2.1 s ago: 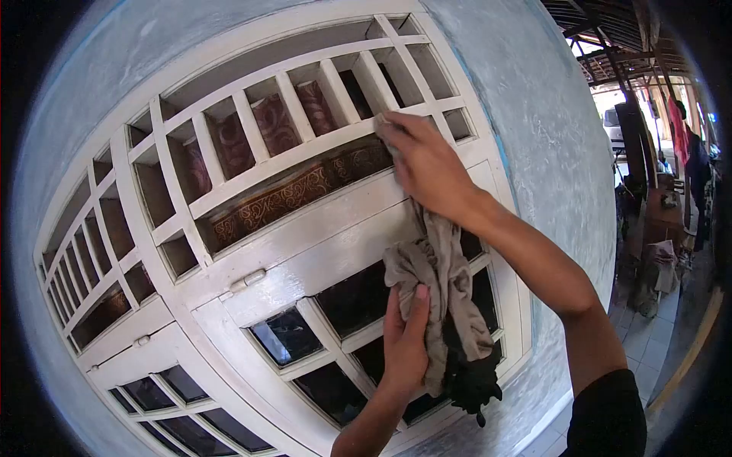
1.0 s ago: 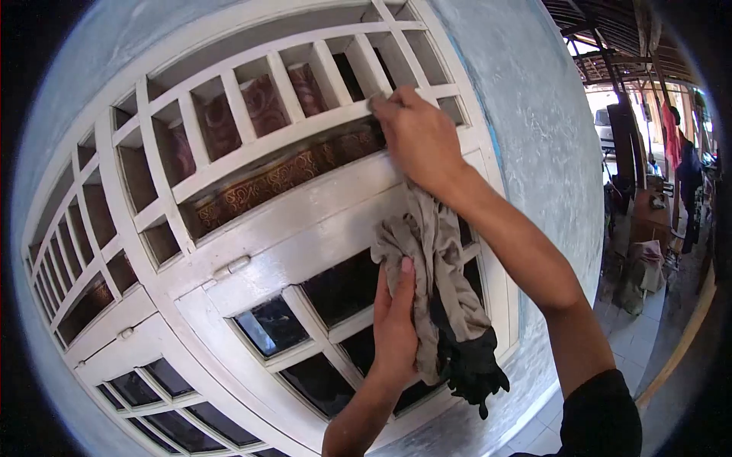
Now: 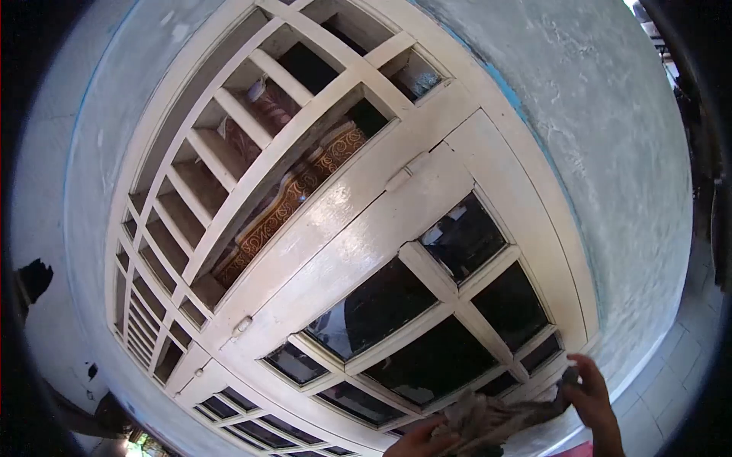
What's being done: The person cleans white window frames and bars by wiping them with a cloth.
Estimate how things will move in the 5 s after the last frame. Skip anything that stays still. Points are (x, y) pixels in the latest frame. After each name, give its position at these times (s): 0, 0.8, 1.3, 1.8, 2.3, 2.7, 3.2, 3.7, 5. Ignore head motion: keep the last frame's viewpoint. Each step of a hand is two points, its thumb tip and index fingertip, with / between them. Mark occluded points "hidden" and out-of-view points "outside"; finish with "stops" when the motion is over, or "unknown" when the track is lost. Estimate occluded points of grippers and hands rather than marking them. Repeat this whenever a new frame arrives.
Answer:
grey and black cloth: (494, 420) (483, 436) (481, 443) (479, 444) (502, 407) (509, 411) (517, 404) (517, 400) (439, 329)
left hand: (443, 428)/(445, 411) (469, 443)/(470, 432) (468, 447)/(468, 434) (456, 452)/(458, 438) (454, 439)/(453, 424) (465, 434)/(462, 411) (464, 430)/(465, 408) (471, 428)/(474, 404) (383, 348)/(423, 305)
right hand: (564, 389)/(572, 361) (536, 428)/(538, 409) (541, 439)/(538, 432) (534, 432)/(530, 433) (576, 376)/(561, 362) (580, 374)/(552, 364) (574, 380)/(556, 365) (586, 376)/(548, 371) (461, 261)/(436, 189)

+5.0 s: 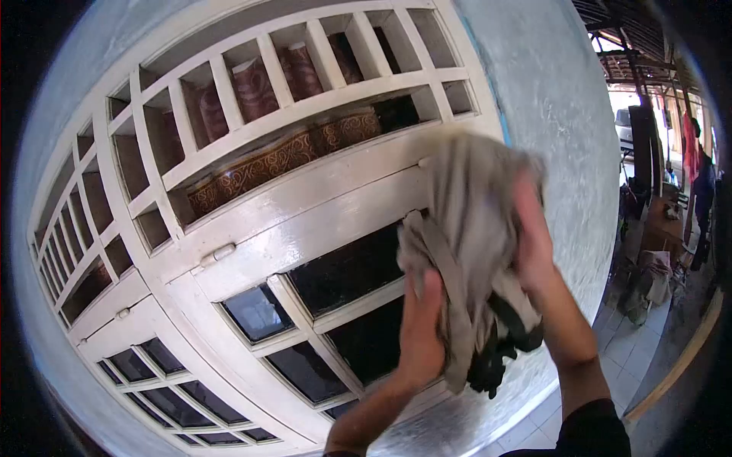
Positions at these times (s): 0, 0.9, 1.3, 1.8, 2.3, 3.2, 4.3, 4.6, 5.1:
grey and black cloth: (471, 257) (415, 124) (403, 132) (398, 175) (406, 172) (391, 138) (391, 159) (397, 155) (395, 170)
left hand: (425, 271)/(436, 253) (301, 82)/(342, 52) (287, 95)/(320, 55) (292, 102)/(325, 59) (296, 102)/(338, 72) (306, 88)/(346, 76) (305, 98)/(340, 95) (317, 95)/(349, 92) (315, 101)/(342, 93)

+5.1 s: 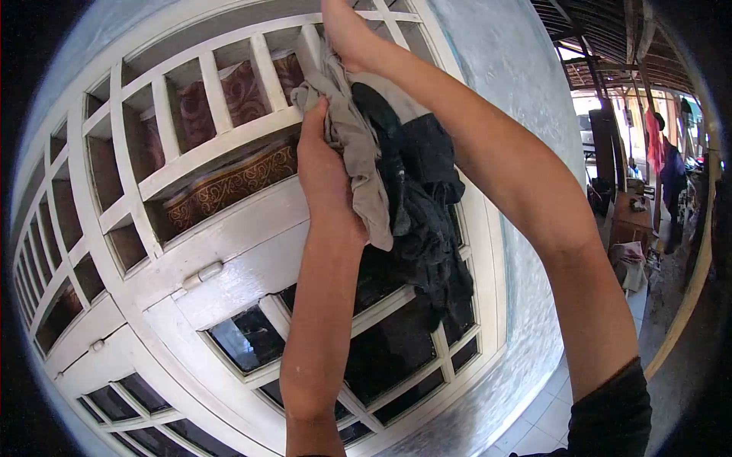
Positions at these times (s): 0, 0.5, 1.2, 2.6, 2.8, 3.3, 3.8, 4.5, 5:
grey and black cloth: (395, 177) (389, 178) (387, 165) (410, 160) (395, 169) (421, 187) (486, 180) (443, 164) (450, 173)
left hand: (323, 100)/(349, 95) (320, 108)/(343, 100) (335, 101)/(357, 97) (355, 112)/(366, 118) (345, 111)/(363, 119) (371, 123)/(385, 123) (451, 124)/(452, 124) (395, 99)/(417, 107) (421, 135)/(426, 133)
right hand: outside/(322, 7) outside/(326, 9) outside/(304, 10) outside/(325, 15) outside/(321, 12) outside/(345, 40) (432, 5)/(410, 29) outside/(373, 11) (446, 1)/(405, 15)

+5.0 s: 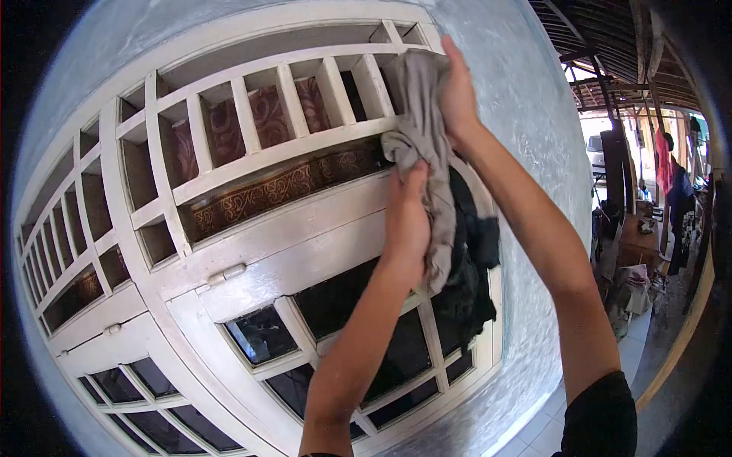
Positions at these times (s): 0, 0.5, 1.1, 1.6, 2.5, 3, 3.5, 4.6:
grey and black cloth: (446, 200) (496, 351) (434, 426) (444, 407) (509, 324) (488, 305) (497, 214) (454, 160)
left hand: (422, 167)/(428, 164) (468, 365)/(461, 353) (423, 437)/(414, 422) (434, 423)/(429, 407) (502, 385)/(456, 318) (486, 328)/(464, 277) (484, 312)/(460, 264) (434, 419)/(442, 396)
right hand: (449, 44)/(415, 53) (554, 305)/(524, 302) (482, 424)/(470, 438) (462, 425)/(478, 380) (518, 296)/(519, 277) (499, 307)/(512, 262) (481, 190)/(514, 135) (407, 93)/(404, 73)

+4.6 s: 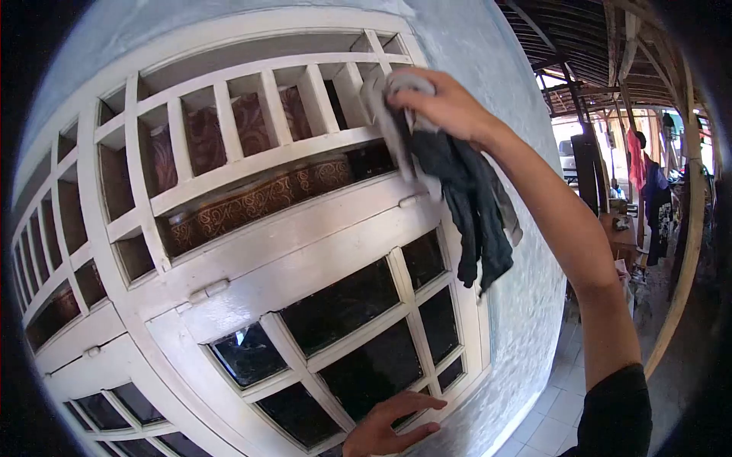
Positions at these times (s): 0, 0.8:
grey and black cloth: (440, 166) (378, 263)
left hand: (439, 426)/(443, 403) (449, 436)/(455, 420)
right hand: (395, 100)/(390, 80) (327, 201)/(307, 146)

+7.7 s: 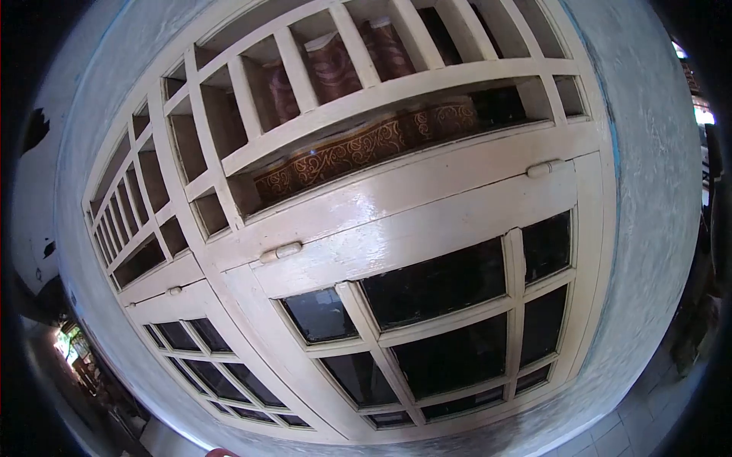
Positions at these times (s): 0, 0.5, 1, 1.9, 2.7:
grey and black cloth: hidden outside outside outside (433, 456)

